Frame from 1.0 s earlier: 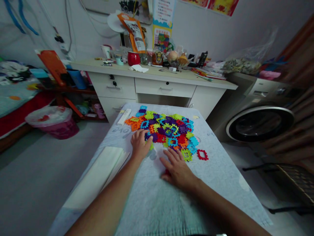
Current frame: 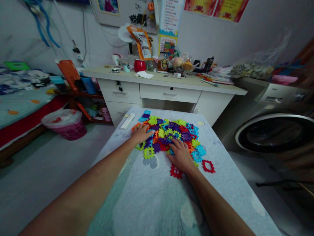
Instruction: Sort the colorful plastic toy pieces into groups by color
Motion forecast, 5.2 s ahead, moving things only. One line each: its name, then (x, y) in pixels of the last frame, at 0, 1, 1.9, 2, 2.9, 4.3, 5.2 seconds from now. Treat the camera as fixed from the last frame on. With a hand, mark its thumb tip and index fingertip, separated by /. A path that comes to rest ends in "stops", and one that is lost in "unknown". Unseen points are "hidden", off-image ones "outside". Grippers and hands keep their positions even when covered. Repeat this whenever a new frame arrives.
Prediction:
pile of colorful plastic toy pieces: (169, 136) (172, 143) (172, 146) (173, 146) (170, 147) stops
left hand: (153, 132)/(149, 127) (163, 128)/(160, 122) (150, 141)/(146, 134) (153, 147)/(148, 138) (151, 141)/(148, 134) (151, 141)/(148, 133) (148, 139)/(146, 134)
right hand: (167, 154)/(168, 145) (197, 141)/(199, 138) (197, 142)/(197, 140) (196, 142)/(197, 139) (174, 122)/(174, 119) (181, 137)/(178, 135) unknown

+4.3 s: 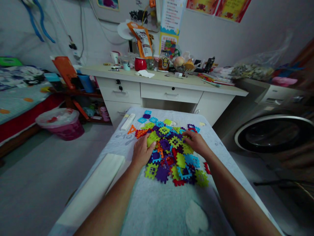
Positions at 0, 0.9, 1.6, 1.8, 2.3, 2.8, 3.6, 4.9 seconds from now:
pile of colorful plastic toy pieces: (171, 149) (172, 150) (172, 154) (171, 154) (171, 154) (171, 154) (174, 157) (176, 158)
left hand: (154, 142)/(150, 134) (151, 140)/(148, 135) (148, 131)/(143, 130) (152, 132)/(148, 130) (153, 120)/(151, 116) (155, 118)/(152, 114) (166, 139)/(168, 141) (178, 146)/(179, 146)

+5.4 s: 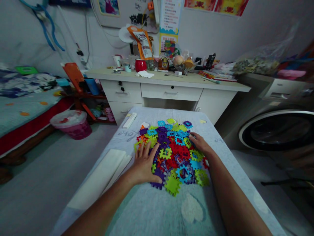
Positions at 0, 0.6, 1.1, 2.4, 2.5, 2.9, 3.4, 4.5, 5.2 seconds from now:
pile of colorful plastic toy pieces: (172, 151) (170, 153) (172, 152) (166, 144) (165, 145) (163, 143) (167, 145) (167, 147) (167, 148)
left hand: (160, 180)/(158, 144) (165, 165)/(159, 140) (164, 162)/(154, 140) (167, 171)/(165, 148) (166, 163)/(161, 148) (155, 148)/(142, 134) (159, 153)/(149, 133) (156, 149)/(152, 138) (154, 132)/(150, 125)
right hand: (189, 136)/(189, 134) (173, 137)/(172, 129) (190, 145)/(191, 130) (176, 139)/(180, 131) (168, 135)/(171, 126) (162, 140)/(163, 126) (178, 133)/(181, 129) (179, 123)/(179, 121) (185, 128)/(183, 128)

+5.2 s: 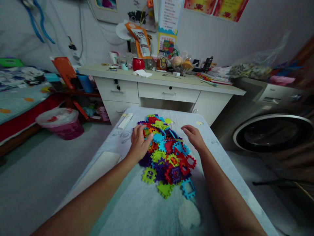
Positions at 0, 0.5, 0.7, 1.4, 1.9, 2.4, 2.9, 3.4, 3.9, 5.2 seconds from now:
pile of colorful plastic toy pieces: (164, 151) (162, 152) (162, 152) (164, 156) (166, 162) (167, 162) (167, 161) (165, 160) (170, 161) (167, 160)
left hand: (150, 134)/(147, 127) (152, 114)/(151, 115) (157, 115)/(154, 115) (168, 130)/(168, 131) (169, 122)/(168, 118) (175, 129)/(176, 126) (174, 134)/(175, 135) (153, 126)/(152, 126) (168, 138)/(169, 133) (154, 175)/(155, 149)
right hand: (183, 130)/(180, 130) (184, 135)/(183, 135) (183, 135)/(182, 135) (185, 133)/(183, 134) (196, 130)/(192, 131) (193, 131)/(191, 131) (192, 133)/(189, 130) (188, 135)/(185, 133) (185, 139)/(182, 135) (187, 137)/(187, 133)

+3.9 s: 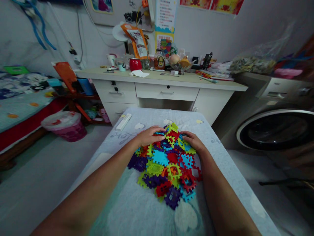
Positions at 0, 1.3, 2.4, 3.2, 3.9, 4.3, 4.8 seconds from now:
pile of colorful plastic toy pieces: (167, 161) (163, 160) (158, 155) (159, 152) stops
left hand: (164, 138)/(166, 133) (150, 175)/(151, 150) (156, 179)/(158, 161) (153, 187)/(146, 152) (139, 143)/(134, 136) (148, 139)/(144, 134) (139, 136)/(138, 132)
right hand: (182, 138)/(180, 134) (185, 136)/(185, 133) (160, 185)/(162, 159) (169, 189)/(176, 159) (171, 181)/(178, 153) (171, 175)/(177, 153) (170, 176)/(169, 171)

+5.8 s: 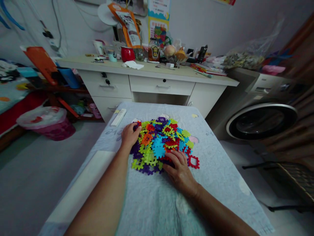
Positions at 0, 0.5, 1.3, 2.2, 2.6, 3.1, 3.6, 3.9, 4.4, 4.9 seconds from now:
lime green tile: (186, 134) (189, 132) (189, 119) (186, 114) stops
lime green tile: hidden hidden hidden hidden hidden (178, 115) (191, 113) stops
right hand: (166, 170)/(162, 168) (186, 133)/(186, 129) (189, 119)/(193, 119) (186, 120)/(184, 119) (180, 119)/(179, 118) (181, 118)/(183, 117) (191, 116)/(196, 117) (191, 117)/(194, 116) (176, 121)/(171, 117) (179, 120)/(178, 120)

